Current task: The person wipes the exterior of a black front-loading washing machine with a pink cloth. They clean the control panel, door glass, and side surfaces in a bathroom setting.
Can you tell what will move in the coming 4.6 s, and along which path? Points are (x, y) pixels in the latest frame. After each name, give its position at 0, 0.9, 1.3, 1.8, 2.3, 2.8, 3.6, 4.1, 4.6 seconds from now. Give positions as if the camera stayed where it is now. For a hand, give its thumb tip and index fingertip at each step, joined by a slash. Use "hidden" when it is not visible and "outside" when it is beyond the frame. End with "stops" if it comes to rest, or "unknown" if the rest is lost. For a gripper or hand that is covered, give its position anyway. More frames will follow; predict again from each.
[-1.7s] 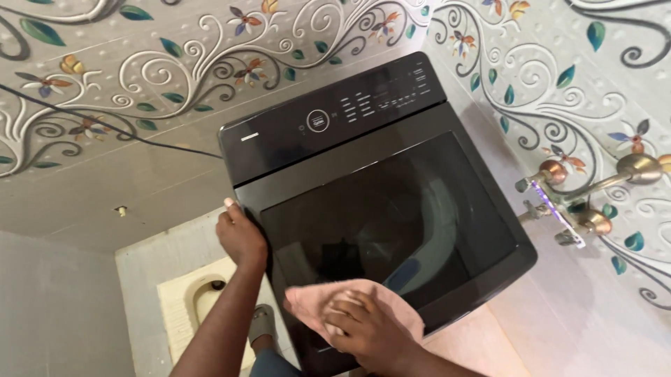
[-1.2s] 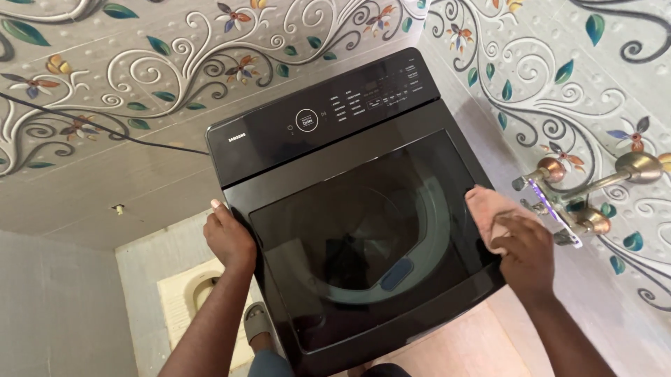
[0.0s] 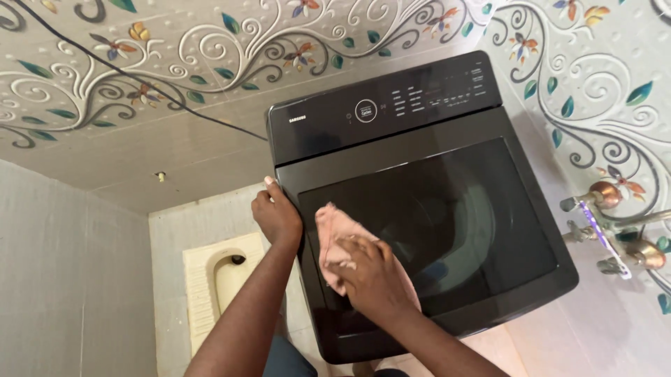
pink cloth: (351, 249) (451, 256) (328, 212) (394, 197) (488, 184) (490, 203) (539, 293) (538, 277) (411, 307)
left hand: (270, 180)/(277, 194) (273, 188)/(280, 205) (269, 187)/(278, 203) (266, 189)/(278, 207) (260, 192)/(272, 209) (257, 195)/(269, 211) (250, 188)/(262, 201) (253, 182)/(263, 198) (245, 181)/(264, 191)
right hand: (344, 275)/(330, 265) (427, 300)/(425, 267) (303, 249)/(302, 219) (369, 202)/(373, 183) (478, 169)/(490, 153) (486, 186)/(503, 168) (534, 292)/(545, 266) (520, 304)/(515, 282) (397, 350)/(391, 317)

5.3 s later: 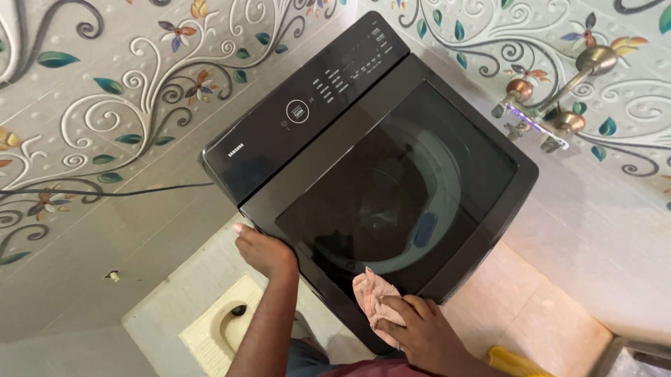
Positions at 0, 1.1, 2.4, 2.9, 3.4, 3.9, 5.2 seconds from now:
pink cloth: (379, 303) (313, 210) (499, 155) (507, 174) (385, 301) (371, 278) (446, 113)
left hand: (236, 226)/(256, 230) (250, 218)/(265, 228) (247, 228)/(250, 241) (247, 226)/(256, 240) (243, 227)/(255, 236) (245, 225)/(257, 234) (242, 232)/(250, 243)
right hand: (396, 338)/(378, 325) (303, 229)/(286, 213) (505, 165)/(490, 149) (510, 208)/(500, 199) (393, 326)/(374, 318) (379, 301)/(356, 298) (432, 124)/(416, 99)

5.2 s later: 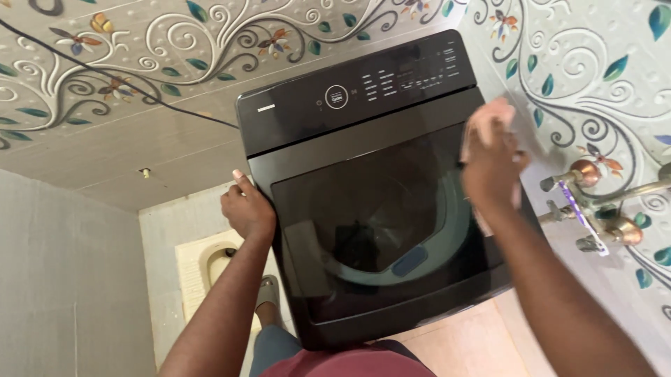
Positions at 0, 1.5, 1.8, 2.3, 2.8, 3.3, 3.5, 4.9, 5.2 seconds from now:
pink cloth: (488, 152) (483, 267) (438, 275) (547, 244) (536, 232) (508, 174) (495, 149) (350, 186) (320, 193)
right hand: (468, 158)/(463, 125) (471, 301)/(461, 283) (437, 319)/(421, 297) (544, 273)/(531, 254) (532, 254)/(518, 237) (493, 169)/(485, 152) (483, 146)/(475, 132) (305, 185)/(306, 181) (277, 199)/(276, 193)

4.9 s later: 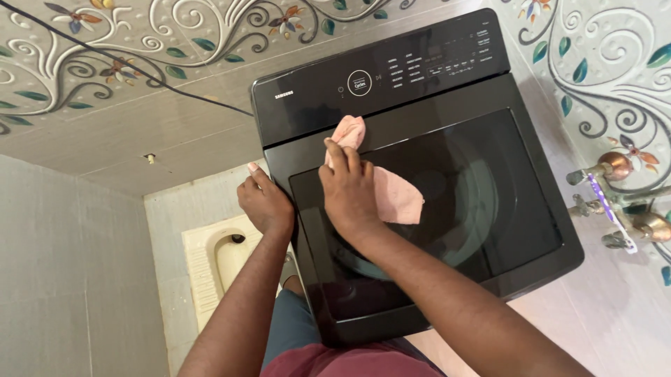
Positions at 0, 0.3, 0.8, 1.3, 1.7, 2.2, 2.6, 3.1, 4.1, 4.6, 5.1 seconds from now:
pink cloth: (375, 180) (344, 188) (364, 255) (528, 241) (559, 203) (550, 193) (551, 187) (551, 190) (524, 176) (516, 171) (509, 179)
right hand: (327, 179)/(328, 175) (298, 194)/(297, 187) (338, 286)/(321, 273) (530, 281)/(515, 266) (556, 226)/(541, 214) (538, 190)/(521, 183) (530, 179)/(520, 176) (527, 181)/(519, 178) (486, 172)/(473, 156) (484, 173)/(466, 151) (470, 174)/(456, 161)

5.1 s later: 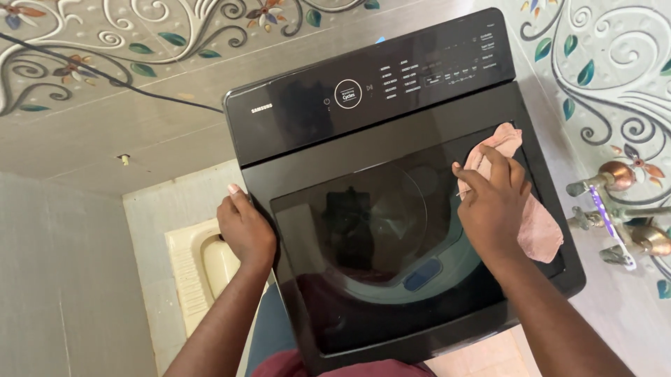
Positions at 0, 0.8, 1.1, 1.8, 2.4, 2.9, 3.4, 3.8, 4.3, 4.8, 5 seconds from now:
pink cloth: (512, 194) (503, 194) (503, 190) (464, 241) (299, 246) (320, 164) (512, 124) (398, 136) (429, 102) (430, 119) (330, 144)
left hand: (233, 186)/(250, 206) (235, 189)/(252, 208) (234, 189)/(252, 208) (238, 185)/(247, 190) (253, 183)/(246, 181) (233, 130)/(231, 131) (243, 117)/(233, 118) (237, 113)/(232, 111) (246, 118)/(234, 118) (239, 124)/(223, 119) (216, 117)/(231, 127)
right hand: (469, 187)/(455, 173) (460, 184)/(445, 178) (468, 192)/(451, 173) (439, 252)/(443, 218) (268, 272)/(262, 238) (285, 174)/(287, 139) (486, 99)/(513, 67) (355, 147)/(379, 113) (384, 104)/(409, 65) (389, 116)/(416, 78) (287, 154)/(306, 118)

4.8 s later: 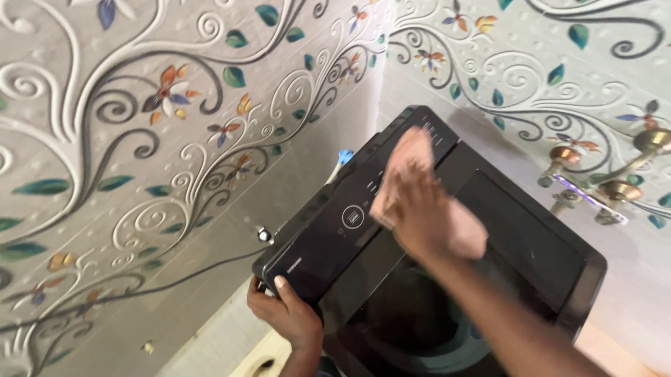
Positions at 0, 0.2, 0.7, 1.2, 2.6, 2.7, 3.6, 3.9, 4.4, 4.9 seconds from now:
pink cloth: (425, 197) (364, 258) (402, 200) (316, 279) (370, 209) (354, 224) (323, 215) (336, 216) (323, 218) (345, 246)
left hand: (281, 280)/(259, 279) (250, 279)/(259, 275) (264, 221)/(280, 214) (248, 227)/(266, 232) (216, 234)/(244, 233) (200, 236)/(229, 234) (294, 233)/(297, 218) (310, 222)/(303, 221) (282, 206)/(272, 212) (302, 173)/(303, 155)
right hand: (390, 207)/(398, 172) (333, 283)/(333, 246) (372, 190)/(395, 162) (262, 301)/(262, 280) (321, 200)/(335, 189) (303, 225)/(317, 215) (338, 190)/(348, 172) (338, 244)/(362, 225) (372, 257)/(378, 252) (418, 221)/(426, 209)

